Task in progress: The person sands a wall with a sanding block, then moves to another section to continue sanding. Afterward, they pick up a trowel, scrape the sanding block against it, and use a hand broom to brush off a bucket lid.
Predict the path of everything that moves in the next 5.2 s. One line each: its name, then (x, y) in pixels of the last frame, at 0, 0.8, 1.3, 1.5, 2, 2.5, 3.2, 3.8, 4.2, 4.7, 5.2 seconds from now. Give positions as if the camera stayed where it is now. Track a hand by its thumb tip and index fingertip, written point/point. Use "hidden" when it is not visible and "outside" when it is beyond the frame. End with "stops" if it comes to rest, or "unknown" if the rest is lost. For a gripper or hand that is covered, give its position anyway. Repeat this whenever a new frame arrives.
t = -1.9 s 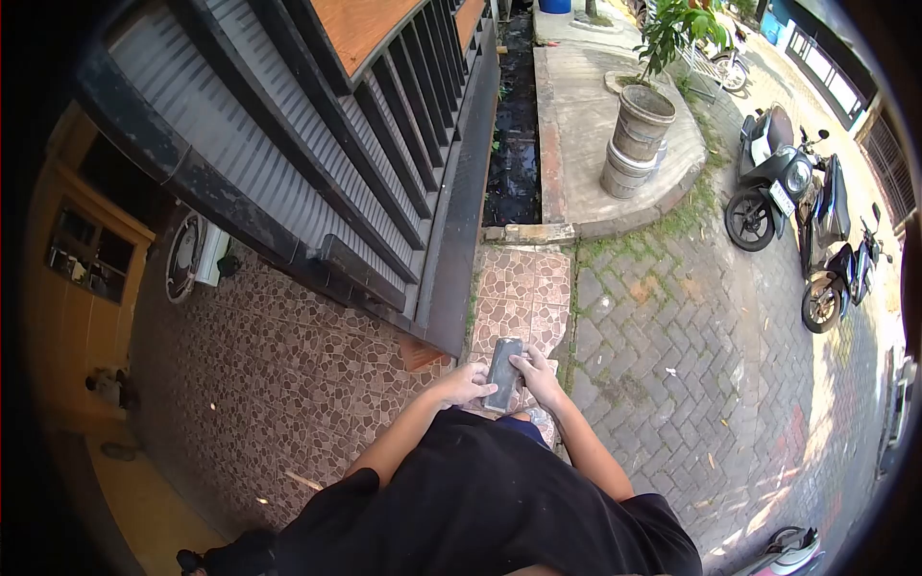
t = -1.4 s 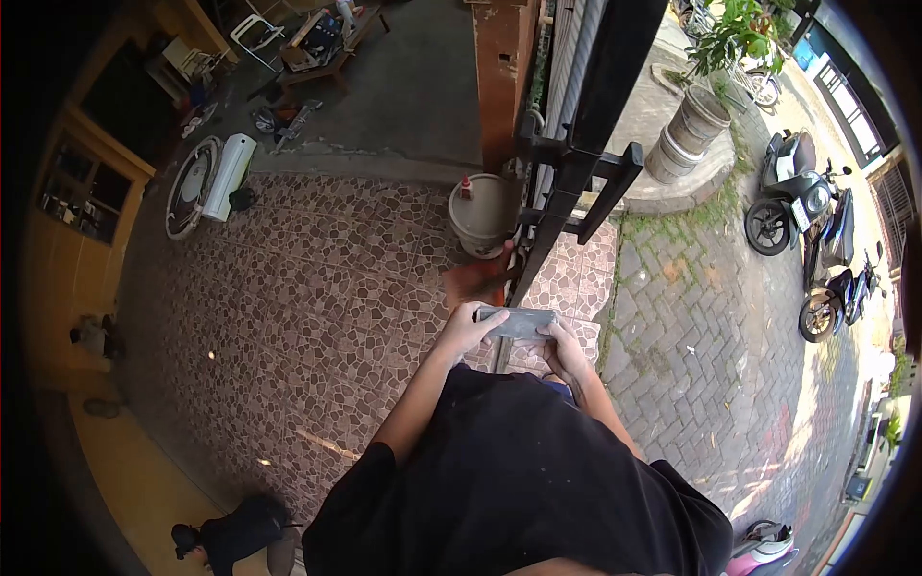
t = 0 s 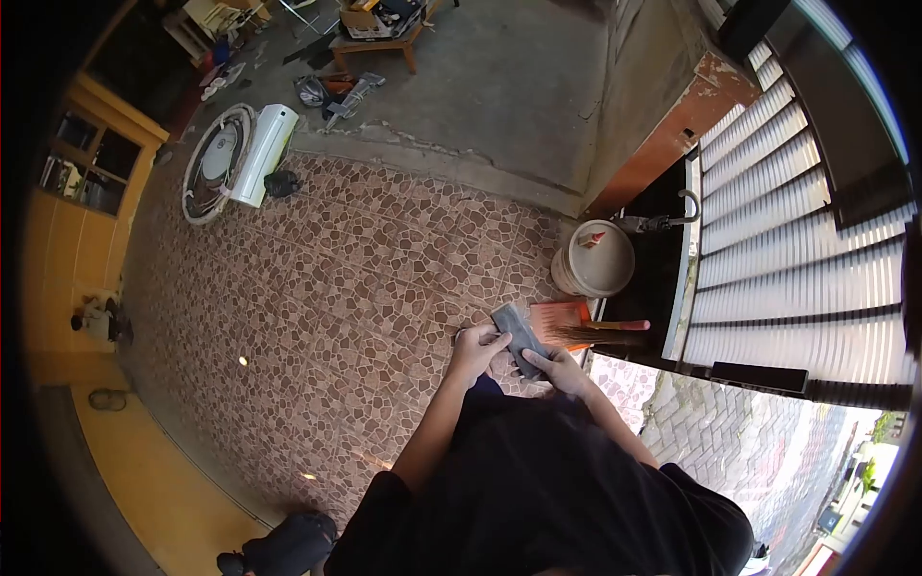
gray sanding block: (520, 340) (510, 193) (543, 104) (538, 80) (534, 27) (552, 21) (558, 51) (557, 66) (556, 69) (559, 43) outside
black sandpaper strip: hidden hidden hidden hidden (588, 107) (588, 107) (588, 107) (588, 107) (584, 98) (586, 33) outside
left hand: (509, 336)/(508, 336) (498, 184)/(505, 187) (538, 94)/(548, 106) (532, 67)/(542, 83) (540, 22)/(541, 30) (559, 18)/(557, 25) (563, 50)/(561, 55) (561, 64)/(559, 70) (562, 67)/(559, 73) (564, 42)/(563, 47) outside
right hand: (527, 352)/(519, 358) (535, 191)/(514, 199) (544, 103)/(543, 113) (537, 80)/(542, 90) (553, 32)/(555, 40) (575, 35)/(574, 39) (580, 96)/(580, 100) (582, 120)/(588, 124) (584, 108)/(586, 109) (591, 45)/(591, 42) outside

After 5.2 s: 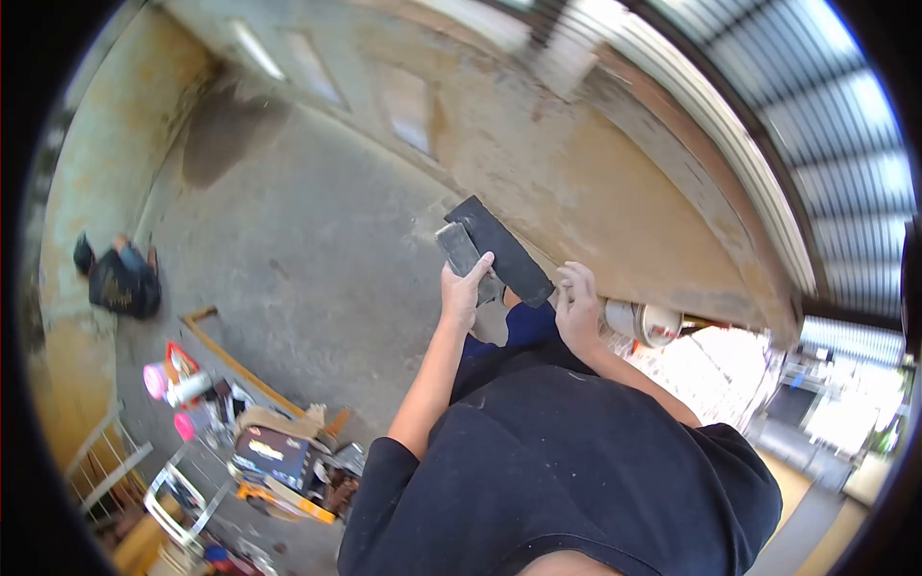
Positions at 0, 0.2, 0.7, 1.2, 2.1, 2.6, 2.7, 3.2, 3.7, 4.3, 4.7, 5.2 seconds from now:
gray sanding block: (465, 261) (505, 273) (613, 339) (668, 416) (715, 423) (731, 405) (731, 403) (734, 410) (729, 396) (701, 376) (704, 376) (692, 383)
black sandpaper strip: (503, 252) (546, 282) (637, 373) (674, 425) (713, 434) (731, 417) (732, 415) (738, 420) (735, 400) (708, 377) (710, 375) (697, 377)
folded silver umbrella: (669, 283) (669, 283) (669, 283) (669, 283) (669, 283) (669, 283) (669, 283) (669, 283) (669, 283) (669, 283) (669, 284) (652, 302)
left hand: (490, 255)/(481, 257) (533, 282)/(520, 276) (626, 356)/(619, 337) (670, 430)/(668, 408) (710, 431)/(718, 415) (728, 411)/(734, 392) (729, 408)/(732, 391) (734, 416)/(735, 396) (734, 404)/(730, 394) (708, 384)/(702, 374) (711, 384)/(703, 375) (702, 384)/(692, 377)
right hand: (559, 288)/(558, 277) (581, 299)/(571, 296) (636, 373)/(649, 366) (675, 426)/(670, 418) (717, 427)/(713, 425) (735, 412)/(732, 410) (736, 411)/(736, 409) (743, 419)/(745, 417) (743, 396)/(737, 392) (727, 361)/(725, 356) (730, 297)/(736, 282) (711, 322)/(711, 317)

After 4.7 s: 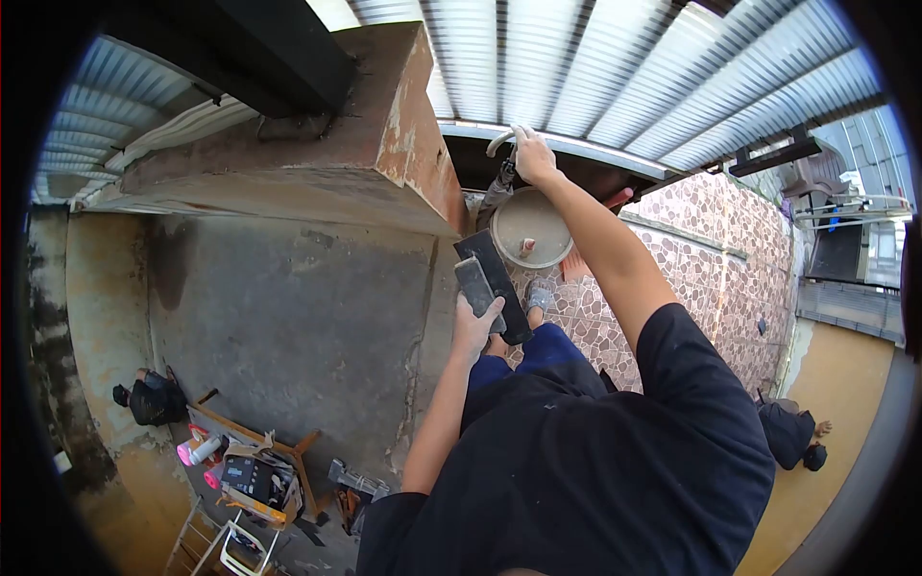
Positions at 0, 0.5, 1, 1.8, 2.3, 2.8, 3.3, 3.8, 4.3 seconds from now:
gray sanding block: (478, 292) (466, 309) (499, 268) (557, 264) (555, 266) (555, 268) (536, 287) (488, 321) (500, 320)
black sandpaper strip: (496, 285) (480, 296) (516, 259) (576, 257) (572, 259) (572, 261) (558, 278) (510, 314) (520, 315)
folded silver umbrella: (501, 184) (485, 217) (562, 259) (665, 240) (652, 222) (632, 232) (577, 261) (517, 292) (490, 277)
left hand: (501, 299)/(486, 290) (487, 305)/(470, 300) (520, 269)/(502, 258) (580, 271)/(562, 259) (577, 273)/(557, 262) (577, 273)/(553, 258) (558, 290)/(546, 275) (503, 320)/(501, 311) (516, 322)/(512, 311)
right hand: (521, 150)/(516, 125) (491, 205)/(487, 198) (653, 206)/(650, 210) (702, 200)/(705, 196) (674, 190)/(677, 183) (651, 220)/(648, 212) (560, 286)/(549, 277) (514, 314)/(508, 288) (619, 220)/(634, 211)

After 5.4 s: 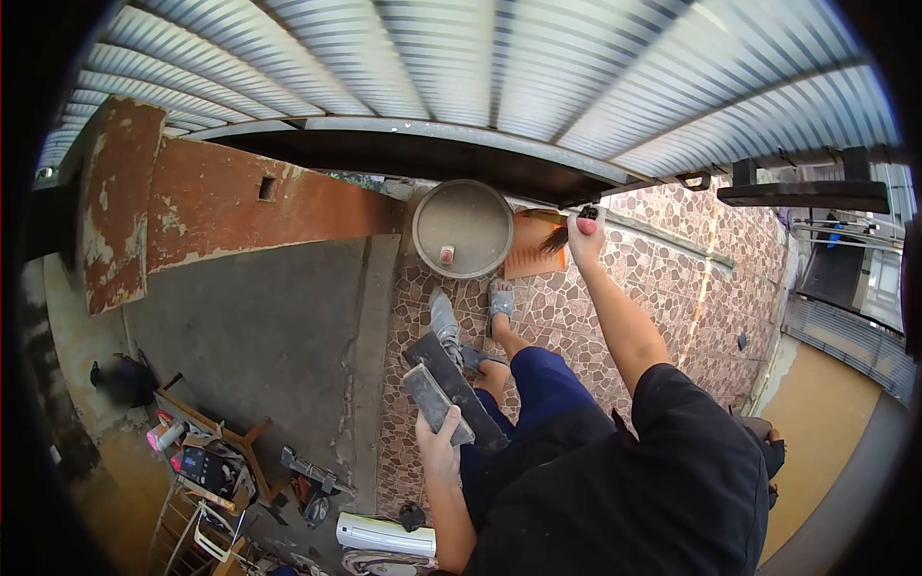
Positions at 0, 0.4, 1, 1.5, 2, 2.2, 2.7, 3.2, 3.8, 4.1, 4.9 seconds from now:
gray sanding block: (436, 405) (515, 441) (661, 432) (764, 299) (784, 193) (773, 143) (702, 29) outside outside outside outside
black sandpaper strip: (458, 393) (540, 432) (681, 431) (773, 305) (793, 201) (783, 151) (715, 35) outside outside outside outside
folded silver umbrella: (445, 328) hidden hidden hidden hidden hidden hidden hidden outside outside hidden
brown stick broom: (568, 230) (591, 273) (659, 268) (718, 264) (741, 183) (728, 143) (680, 47) outside hidden hidden outside
orange long-handled dustpan: (536, 246) (572, 303) (680, 333) (749, 262) (770, 191) (776, 159) (727, 48) outside outside outside outside
left hand: (453, 408)/(444, 394) (539, 448)/(523, 426) (686, 440)/(673, 412) (779, 306)/(764, 289) (798, 200)/(784, 186) (789, 150)/(772, 138) (717, 31)/(701, 25) outside outside outside outside
right hand: (573, 215)/(590, 205) (595, 310)/(604, 294) (662, 397)/(667, 371) (748, 293)/(755, 267) (758, 198)/(761, 169) (756, 155)/(754, 129) (704, 46)/(694, 31) outside outside outside outside

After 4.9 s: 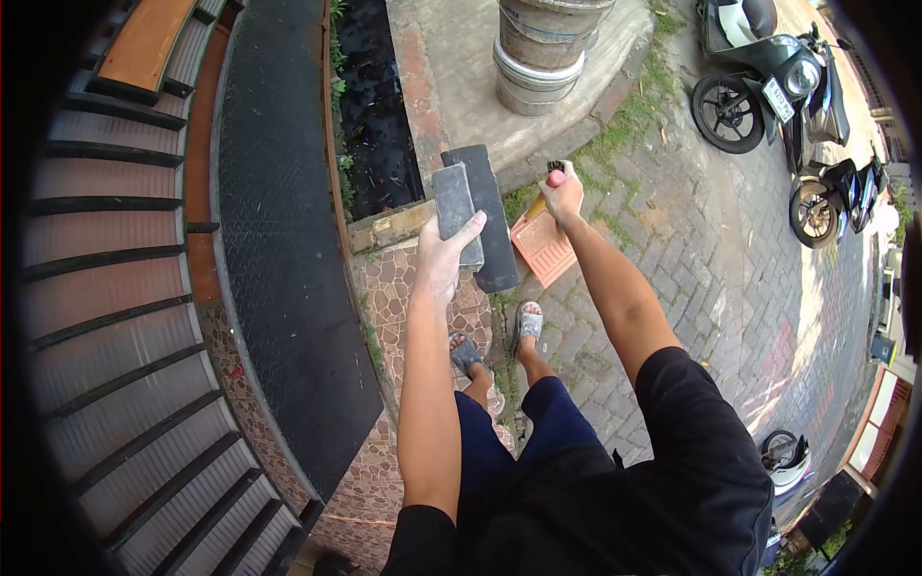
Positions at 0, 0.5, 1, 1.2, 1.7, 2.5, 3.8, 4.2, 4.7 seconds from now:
gray sanding block: (458, 215) (485, 214) (494, 222) (494, 226) (495, 236) (538, 301) (495, 355) (505, 381) (421, 472)
black sandpaper strip: (484, 216) (509, 213) (519, 218) (520, 223) (521, 233) (567, 302) (515, 352) (523, 378) (432, 477)
folded silver umbrella: hidden hidden hidden hidden hidden (495, 271) (528, 213) stops
brown stick broom: (555, 167) (551, 164) (513, 153) stops
orange long-handled dustpan: (546, 245) (540, 228) (542, 225) (549, 236) (549, 250) stops
left hand: (482, 217)/(475, 208) (512, 216)/(501, 206) (523, 223)/(510, 211) unknown
right hand: (543, 184)/(557, 167) (538, 181)/(565, 159) (559, 180)/(568, 177) (557, 182)/(567, 180) (559, 216)/(580, 206) (525, 295)/(520, 272) (558, 324)/(567, 319) (531, 343)/(518, 358) (423, 513)/(417, 485)

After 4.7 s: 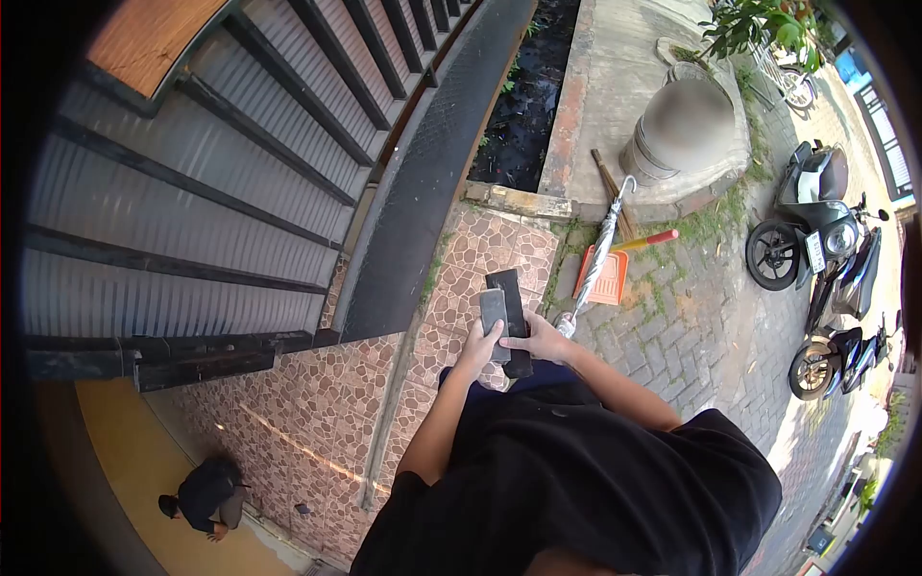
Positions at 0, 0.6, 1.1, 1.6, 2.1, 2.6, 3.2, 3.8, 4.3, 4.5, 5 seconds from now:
gray sanding block: (494, 325) (379, 400) (323, 399) (287, 404) (260, 342) (223, 267) (245, 265) (244, 270) (261, 278) (278, 288) (269, 327)
black sandpaper strip: (513, 323) (386, 394) (329, 393) (287, 410) (257, 347) (229, 266) (251, 265) (251, 270) (268, 281) (283, 293) (274, 332)
white lidded bucket: hidden hidden hidden (369, 225) (369, 225) (369, 225) (369, 225) (350, 250) (338, 309) (338, 322) (338, 368)
small red-capped bottle: hidden hidden hidden (340, 206) (340, 206) (340, 206) (340, 206) (328, 233) (314, 280) (313, 294) (326, 338)
left hand: (499, 319)/(500, 316) (372, 395)/(385, 389) (315, 394)/(321, 388) (278, 400)/(286, 396) (254, 338)/(259, 335) (221, 261)/(228, 265) (243, 261)/(252, 264) (243, 265)/(251, 269) (261, 274)/(269, 275) (279, 285)/(285, 287) (270, 325)/(274, 326)
right hand: (498, 341)/(501, 320) (378, 425)/(375, 393) (324, 420)/(324, 390) (272, 430)/(277, 409) (239, 363)/(249, 341) (286, 289)/(290, 290) (339, 246)/(356, 259) (333, 278)/(341, 280) (322, 341)/(328, 343) (321, 355)/(328, 356) (315, 389)/(322, 392)

